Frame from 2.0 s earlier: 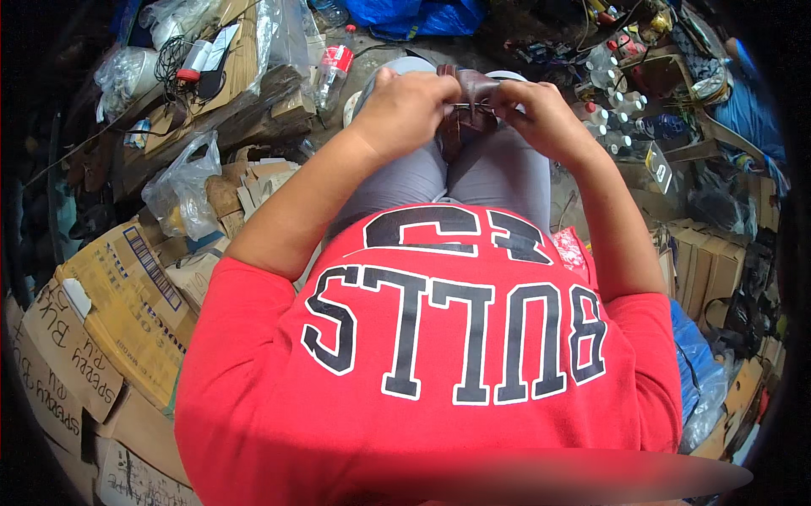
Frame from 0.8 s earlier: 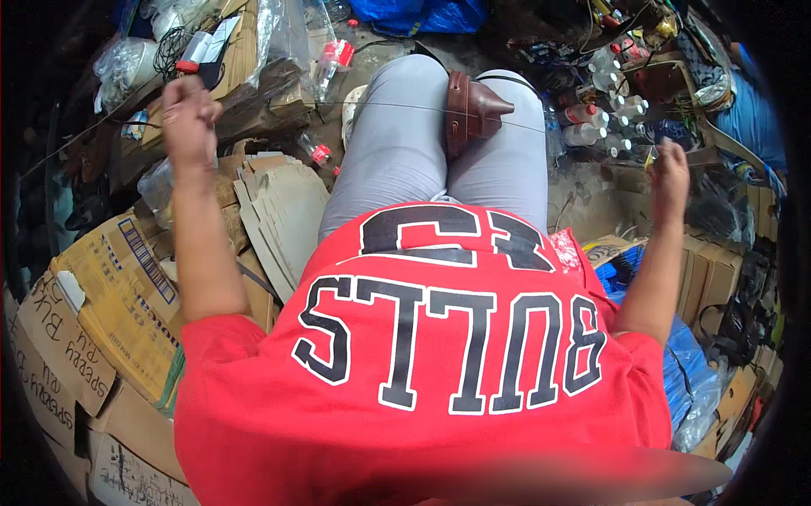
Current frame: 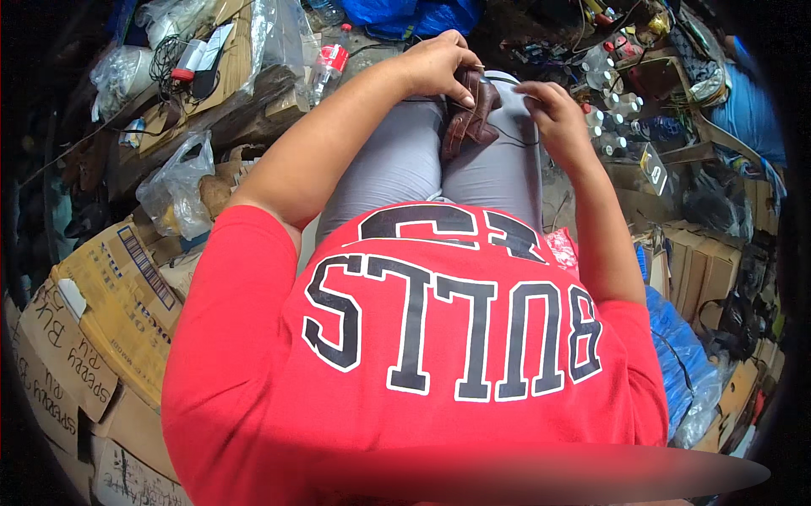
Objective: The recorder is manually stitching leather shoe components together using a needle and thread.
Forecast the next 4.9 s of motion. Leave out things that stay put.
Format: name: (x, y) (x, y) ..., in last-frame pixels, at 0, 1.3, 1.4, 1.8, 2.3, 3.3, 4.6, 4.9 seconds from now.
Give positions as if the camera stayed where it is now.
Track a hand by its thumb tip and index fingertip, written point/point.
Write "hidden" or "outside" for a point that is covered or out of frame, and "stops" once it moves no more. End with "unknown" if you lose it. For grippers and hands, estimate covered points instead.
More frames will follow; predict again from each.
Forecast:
brown leather shoe upper: (470, 116) (468, 112) (467, 111) (464, 113) (465, 113) (463, 115) (453, 112) (453, 112)
sewing needle: hidden (481, 112) (481, 114) (478, 115) (479, 114) (463, 101) hidden hidden
sewing needle: hidden hidden hidden (460, 110) (465, 114) (475, 101) (600, 45) (578, 65)
dark stitching thread: (509, 135) hidden hidden hidden hidden hidden (397, 97) (395, 98)
left hand: (461, 99)/(478, 61) (462, 96)/(472, 68) (453, 91)/(467, 63) (436, 105)/(451, 102) (445, 112)/(459, 110) (458, 102)/(458, 91) (299, 40)/(304, 59) (268, 61)/(272, 54)
right hand: (520, 109)/(517, 91) (491, 120)/(492, 114) (492, 124)/(494, 117) (501, 124)/(487, 112) (504, 125)/(486, 111) (478, 102)/(482, 100) (614, 64)/(599, 57) (606, 94)/(598, 90)

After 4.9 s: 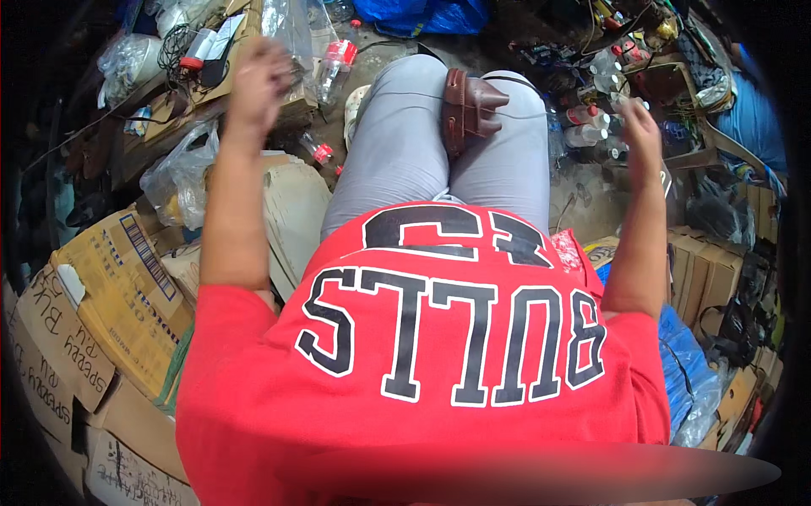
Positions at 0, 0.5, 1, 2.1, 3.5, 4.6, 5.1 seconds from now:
brown leather shoe upper: (469, 109) (476, 133) (483, 129) (482, 129) (470, 128) stops
sewing needle: hidden hidden hidden hidden (455, 118) (476, 133) (464, 127)
sewing needle: (589, 66) (548, 101) (506, 138) (512, 129) (487, 134) stops
left hand: (278, 53)/(282, 46) (461, 116)/(486, 81) (475, 114)/(479, 85) (474, 115)/(480, 86) (438, 118)/(459, 106) (452, 134)/(474, 132) (448, 131)/(463, 119)
right hand: (616, 97)/(607, 93) (507, 131)/(508, 105) (529, 153)/(524, 143) (521, 142)/(516, 132) (511, 148)/(498, 135) (516, 142)/(495, 132) (506, 141)/(494, 126)

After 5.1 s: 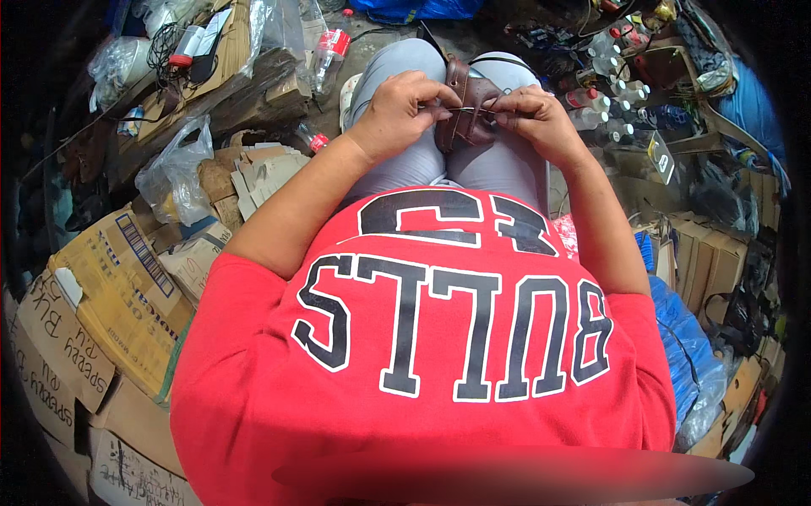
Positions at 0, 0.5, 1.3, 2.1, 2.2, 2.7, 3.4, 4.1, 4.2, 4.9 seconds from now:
sewing needle: (457, 109) (479, 104) hidden hidden hidden (490, 119) (487, 107) (475, 104) stops
sewing needle: (485, 111) (459, 101) hidden hidden hidden hidden hidden hidden hidden (461, 104)
left hand: (441, 114)/(456, 101) (455, 109)/(456, 96) (428, 110)/(447, 107) (326, 41)/(339, 43) (244, 60)/(242, 66) (440, 91)/(457, 61) (453, 94)/(473, 65) (464, 93)/(478, 67) (458, 79)/(469, 56) (437, 103)/(449, 98)
right hand: (502, 122)/(489, 107) (481, 110)/(479, 102) (494, 112)/(490, 110) (572, 65)/(559, 70) (630, 93)/(623, 92) (510, 126)/(505, 119) (501, 112)/(499, 106) (490, 112)/(492, 102) (493, 117)/(492, 104) (510, 114)/(486, 103)

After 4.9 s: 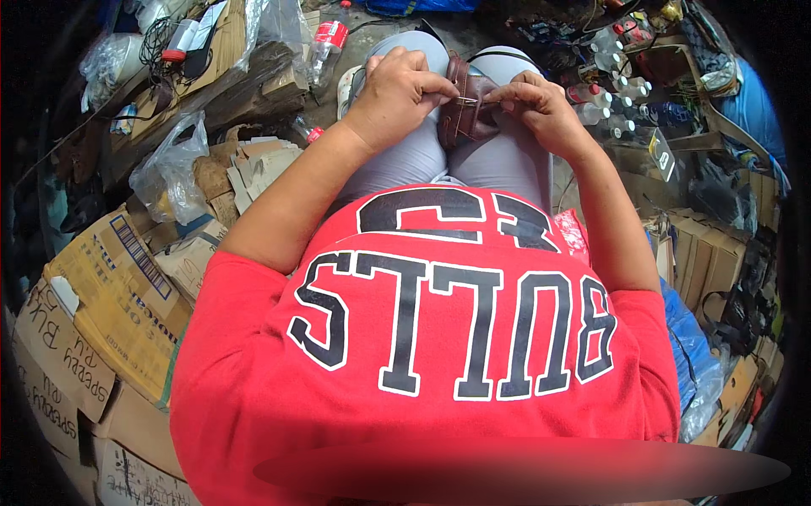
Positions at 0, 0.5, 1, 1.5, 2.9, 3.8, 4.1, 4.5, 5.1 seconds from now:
sewing needle: (480, 102) (480, 100) (483, 101) (487, 99) (457, 92) (293, 57) hidden hidden hidden
sewing needle: (465, 99) (464, 100) (466, 100) (468, 98) (471, 92) (558, 69) (560, 42) (532, 64) (494, 97)
dark stitching thread: hidden hidden hidden hidden hidden (422, 91) (420, 95) (405, 84) (407, 85)
left hand: (440, 97)/(453, 93) (433, 105)/(455, 97) (437, 98)/(458, 96) (433, 97)/(458, 94) (451, 93)/(451, 85) (284, 68)/(289, 68) (298, 4)/(317, 16) (315, 26)/(324, 15) (458, 83)/(478, 60)
right hand: (514, 110)/(490, 99) (514, 116)/(489, 100) (512, 108)/(500, 98) (507, 99)/(507, 94) (477, 92)/(485, 91) (570, 71)/(562, 71) (571, 52)/(556, 57) (613, 104)/(607, 92) (517, 105)/(511, 97)

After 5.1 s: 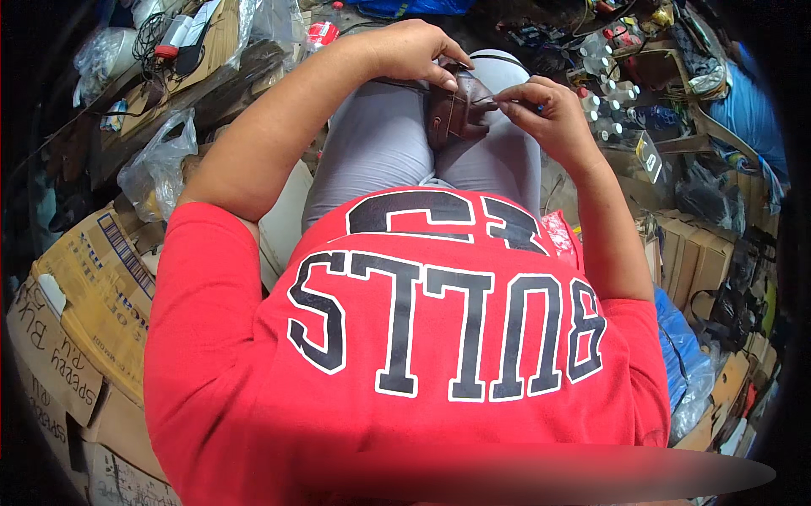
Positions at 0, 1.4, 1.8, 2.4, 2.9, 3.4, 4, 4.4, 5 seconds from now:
sewing needle: hidden (451, 90) (454, 92) (449, 93) (469, 99) (465, 93) (474, 95) (467, 100) (495, 95)
sewing needle: (484, 99) (472, 98) (473, 97) (473, 98) (448, 94) (445, 88) (442, 93) (437, 98) (364, 75)
dark stitching thread: (398, 86) hidden hidden hidden hidden hidden hidden hidden (498, 114)
left hand: (449, 85)/(468, 62) (428, 86)/(439, 78) (432, 88)/(441, 82) (432, 91)/(444, 85) (441, 102)/(443, 89) (438, 97)/(439, 84) (429, 93)/(432, 85) (406, 99)/(415, 102) (429, 93)/(437, 89)
right hand: (507, 107)/(501, 99) (498, 110)/(480, 96) (496, 107)/(479, 95) (489, 109)/(475, 92) (472, 105)/(469, 93) (467, 99)/(467, 91) (492, 101)/(495, 98) (492, 105)/(486, 105) (510, 94)/(511, 95)

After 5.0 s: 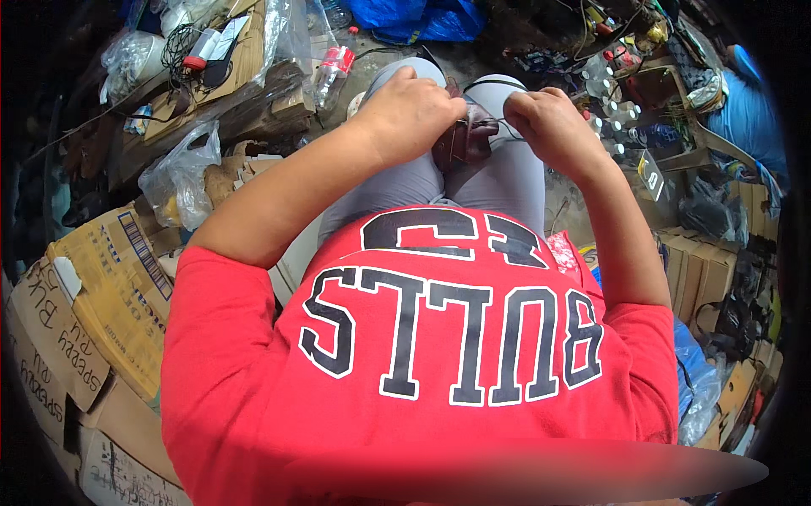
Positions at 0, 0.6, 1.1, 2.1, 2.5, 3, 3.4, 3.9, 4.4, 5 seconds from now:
sewing needle: (502, 119) (571, 112) (652, 139) (495, 127) (492, 126) (480, 122) stops
sewing needle: (382, 98) (309, 81) hidden hidden hidden hidden hidden (460, 116) stops
dark stitching thread: (504, 137) (434, 119) (410, 103) (420, 122) (420, 122) (421, 123) hidden hidden hidden hidden
left hand: (442, 117)/(449, 114) (306, 89)/(309, 84) (252, 67)/(248, 73) (464, 122)/(471, 101) (468, 123)/(474, 102) (469, 120)/(477, 101) (435, 106)/(460, 90) (443, 113)/(448, 109) (434, 119)/(446, 117) (441, 120)/(451, 113)
right hand: (515, 117)/(517, 119) (581, 112)/(578, 116) (640, 117)/(632, 123) (510, 130)/(504, 125) (507, 127)/(499, 121) (493, 131)/(490, 121) (515, 136)/(491, 118) (512, 128)/(488, 118) (514, 137)/(487, 121) (496, 132)/(485, 119)

